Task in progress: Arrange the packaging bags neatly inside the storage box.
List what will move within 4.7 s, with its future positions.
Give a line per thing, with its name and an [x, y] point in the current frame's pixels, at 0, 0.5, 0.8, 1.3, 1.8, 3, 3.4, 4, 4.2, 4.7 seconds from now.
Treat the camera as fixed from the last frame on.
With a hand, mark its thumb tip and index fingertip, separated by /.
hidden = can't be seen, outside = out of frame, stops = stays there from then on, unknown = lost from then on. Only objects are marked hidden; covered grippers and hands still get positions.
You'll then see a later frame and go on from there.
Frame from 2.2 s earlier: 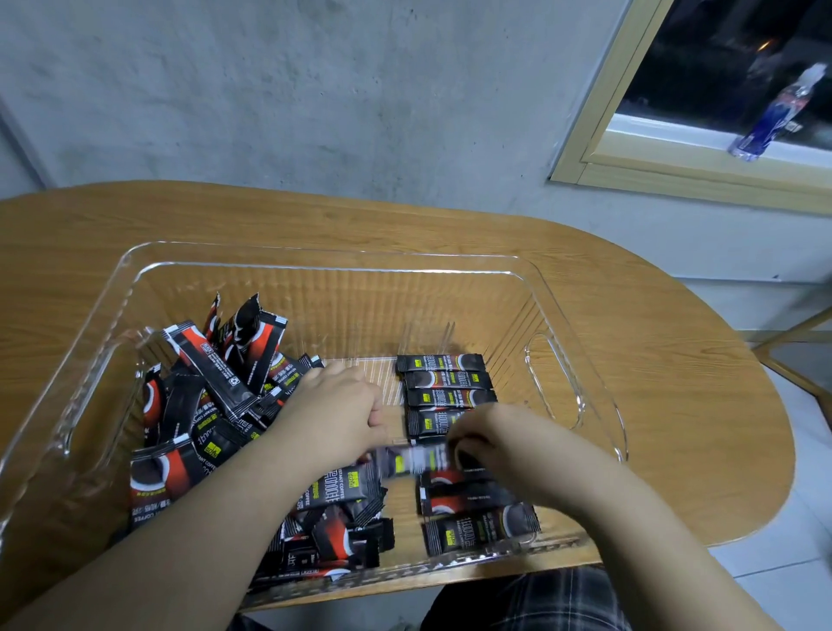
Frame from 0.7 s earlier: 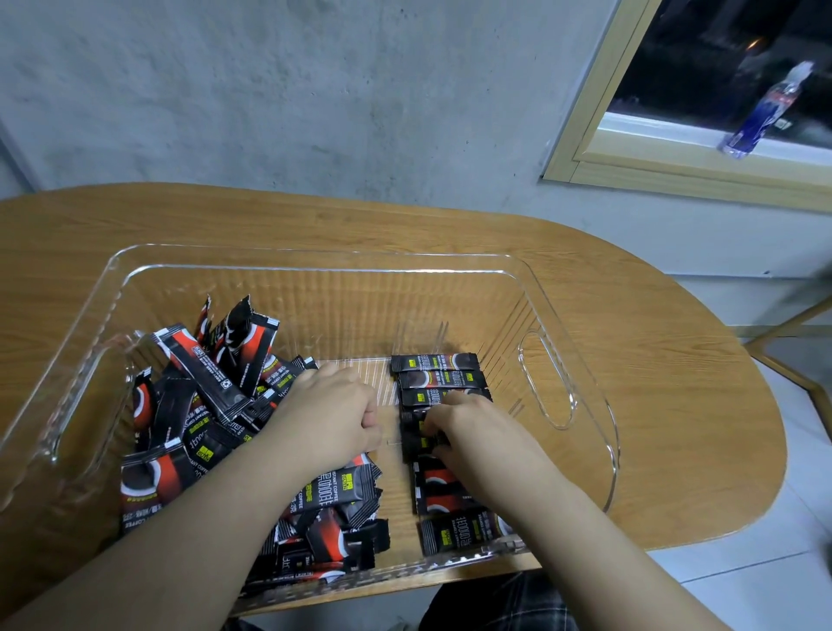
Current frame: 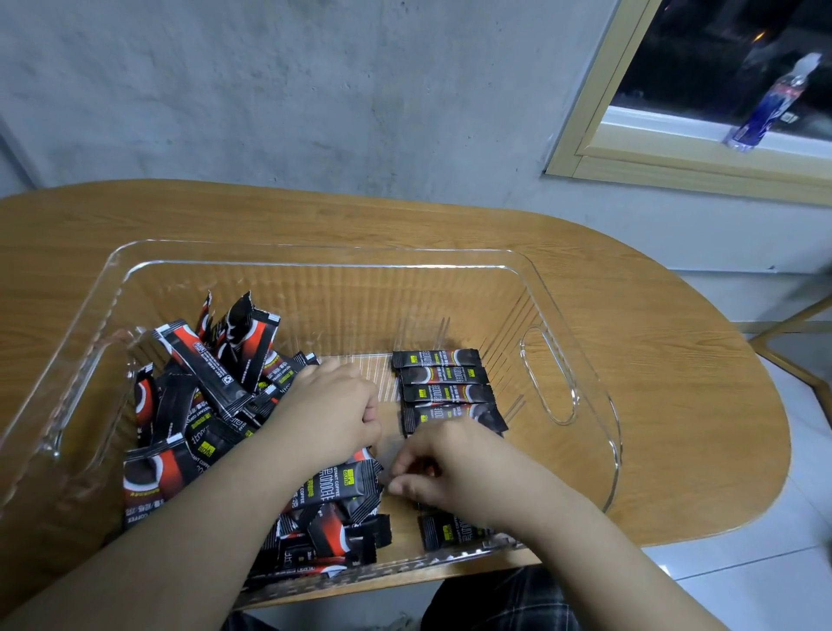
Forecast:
black coffee sachet: [328, 484] [328, 485] [394, 481] [425, 477] [415, 480] [444, 470] [443, 472] stops
black coffee sachet: hidden hidden hidden [349, 489] [349, 489] [349, 489] [349, 489] [349, 489] [337, 476] [441, 439]
left hand: [388, 407]/[377, 415] [389, 401]/[378, 406] [384, 402]/[371, 413] [384, 402]/[372, 413] [386, 400]/[374, 412] [385, 402]/[375, 415] [382, 397]/[375, 405] [356, 385]/[368, 379] [349, 388]/[369, 378] [343, 386]/[369, 379]
right hand: [384, 482]/[384, 475] [365, 479]/[353, 464] [445, 444]/[436, 457] [456, 453]/[425, 432] [411, 477]/[385, 465] [456, 435]/[425, 423] [396, 462]/[398, 457] [357, 466]/[365, 476] [332, 488]/[354, 478] [473, 425]/[471, 436]

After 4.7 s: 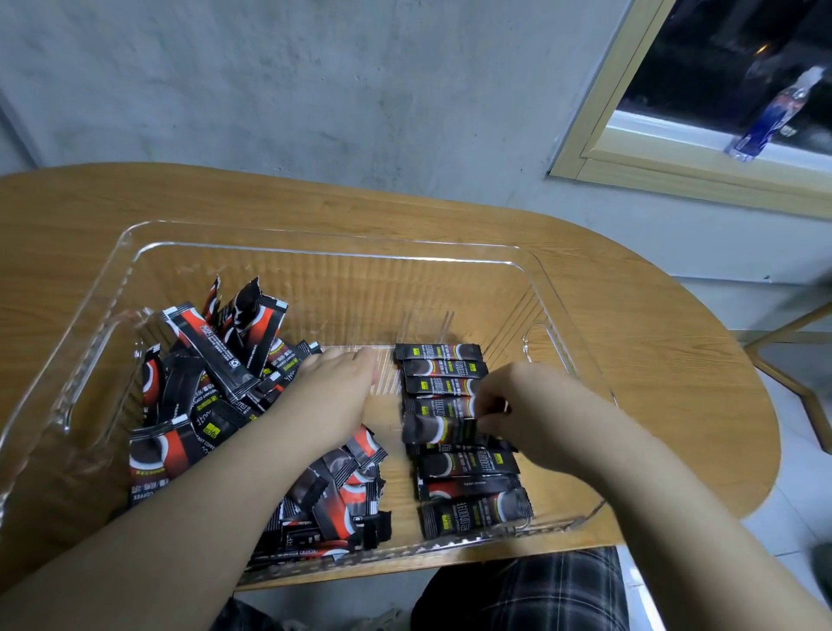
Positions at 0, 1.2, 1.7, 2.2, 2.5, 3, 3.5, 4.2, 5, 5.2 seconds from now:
black coffee sachet: [361, 528] [361, 528] [361, 531] [373, 460] [435, 409] [436, 435] [445, 440] [461, 480] [450, 485] [450, 485]
left hand: [346, 376]/[372, 369] [357, 371]/[373, 370] [353, 372]/[371, 371] [371, 371]/[369, 374] [392, 369]/[370, 386] [385, 370]/[369, 387] [394, 378]/[372, 391] [417, 414]/[379, 402] stops
right hand: [476, 416]/[474, 427] [476, 496]/[468, 488] [359, 524]/[365, 507] [414, 463]/[419, 461] [452, 428]/[471, 427] [434, 436]/[444, 420] [476, 430]/[467, 422] [460, 483]/[448, 449] [476, 462]/[456, 456] [482, 456]/[460, 449]

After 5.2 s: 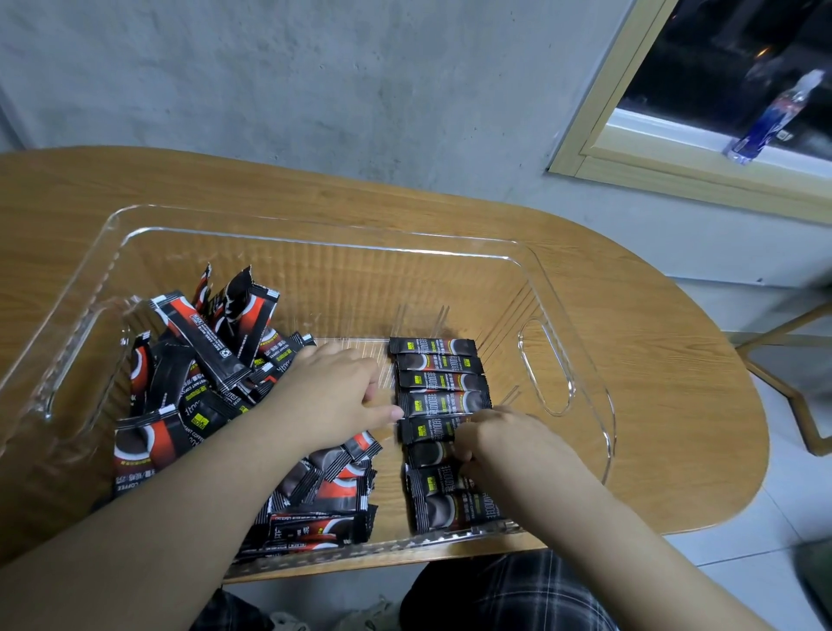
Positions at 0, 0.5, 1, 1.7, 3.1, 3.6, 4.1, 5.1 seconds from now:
black and red coffee sachet: [359, 446] [359, 446] [359, 446] [359, 446] hidden hidden [432, 521] hidden
left hand: [406, 404]/[371, 393] [410, 434]/[375, 401] [411, 416]/[372, 402] [385, 369]/[377, 376] [377, 365]/[373, 354] [375, 366]/[373, 352] [377, 368]/[372, 353] [361, 358]/[371, 351]
right hand: [474, 451]/[453, 444] [433, 436]/[441, 422] [459, 418]/[445, 416] [387, 454]/[390, 443] unknown

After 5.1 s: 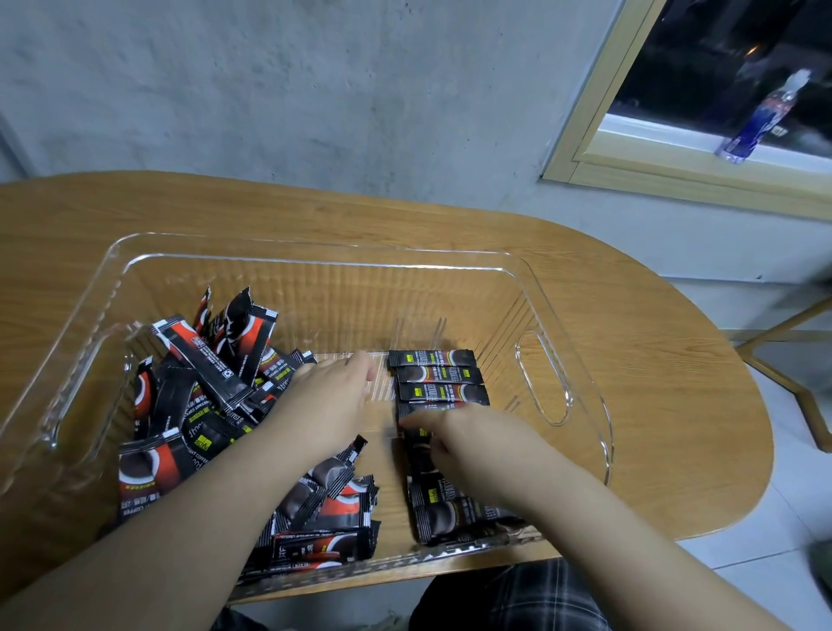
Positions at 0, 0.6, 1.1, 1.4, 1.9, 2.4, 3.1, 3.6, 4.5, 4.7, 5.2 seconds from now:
black and red coffee sachet: [341, 507] [341, 507] [341, 507] [341, 507] [367, 462] [421, 358] [388, 364] [376, 353] [386, 331] [398, 369] [389, 366]
black and red coffee sachet: hidden hidden hidden hidden [341, 487] [423, 360] [402, 350] [415, 323] [420, 297] [427, 298] [411, 323]
left hand: [360, 373]/[370, 365] [361, 372]/[372, 364] [366, 373]/[375, 365] [335, 381]/[372, 360] [334, 380]/[359, 354] [417, 388]/[390, 362] [378, 362]/[388, 354] [349, 357]/[338, 363] [344, 359]/[339, 369] [347, 368]/[347, 378] [349, 371]/[347, 378]
right hand: [437, 424]/[387, 402] [461, 424]/[441, 406] [470, 424]/[455, 411] [362, 490]/[371, 478] [381, 449]/[390, 448] [467, 342]/[472, 352] [413, 368]/[415, 365] [480, 396]/[462, 379] [473, 349]/[456, 344] [489, 351]/[475, 349] [440, 345]/[432, 346]

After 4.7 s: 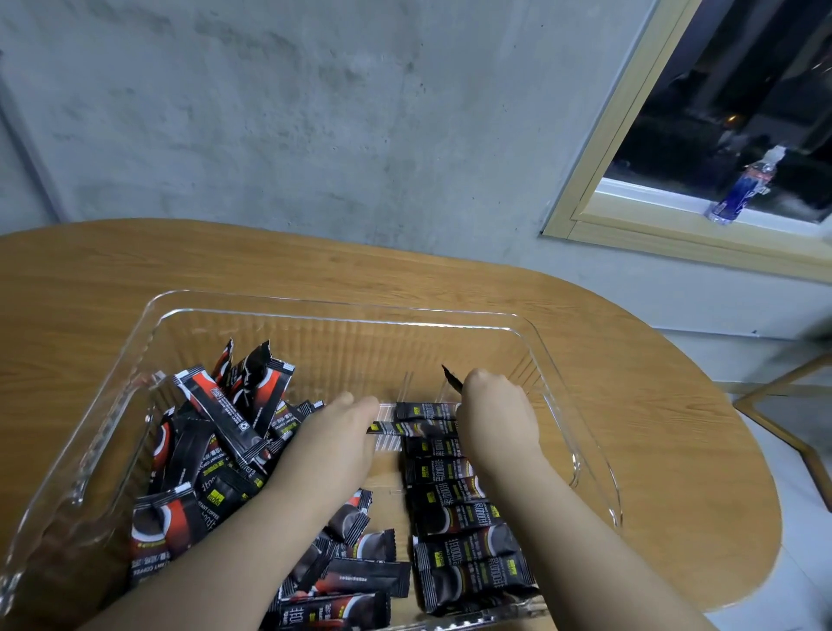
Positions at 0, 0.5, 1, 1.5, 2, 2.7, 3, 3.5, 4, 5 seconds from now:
black and red coffee sachet: [410, 427] [401, 424] [413, 427] [416, 428] [423, 429] [436, 432] [444, 433] stops
black and red coffee sachet: [454, 380] [441, 403] [407, 408] [438, 408] stops
black coffee sachet: [367, 546] [367, 546] [367, 546] [367, 546] [367, 546] [367, 546] [367, 546] [367, 546] [381, 511] [418, 464]
left hand: [357, 421]/[358, 433] [359, 424]/[358, 433] [383, 417]/[364, 424] [377, 419]/[362, 421] [375, 417]/[363, 420] [376, 416]/[363, 423] [375, 417]/[363, 425] [359, 413]/[356, 420] [381, 416]/[370, 432] [385, 414]/[372, 432]
right hand: [496, 409]/[483, 407] [448, 401]/[440, 401] [423, 416]/[413, 406] [453, 431]/[442, 427] [410, 434]/[389, 410] [423, 427]/[391, 393] [484, 431]/[452, 411] [428, 443]/[415, 435] [403, 489]/[399, 505] [436, 456]/[398, 435]

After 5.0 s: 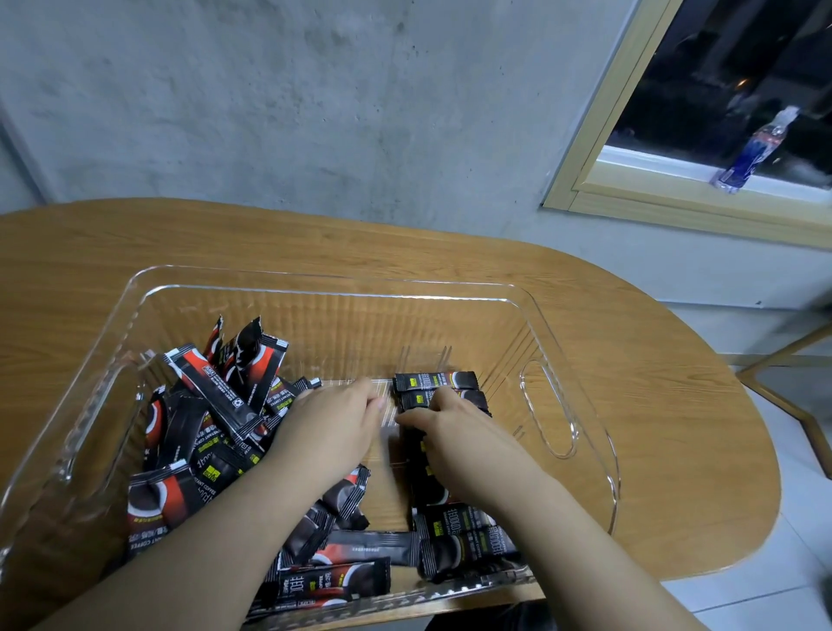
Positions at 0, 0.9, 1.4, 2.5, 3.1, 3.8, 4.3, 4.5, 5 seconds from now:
black coffee sachet: [412, 436] [431, 422] stops
black and red coffee sachet: [367, 548] [367, 548] [360, 546] [426, 439] [429, 442] [442, 443] [451, 443] stops
black coffee sachet: [333, 580] [333, 580] [333, 580] [333, 580] [333, 580] [333, 580] [329, 581] [330, 575] [340, 561]
right hand: [433, 429]/[395, 409] [424, 451]/[417, 445] [377, 536]/[381, 532] [451, 436]/[439, 414] [468, 447]/[457, 439] [423, 456]/[387, 440] [360, 580]/[366, 553] [363, 560]/[363, 555] [382, 514]/[376, 525]

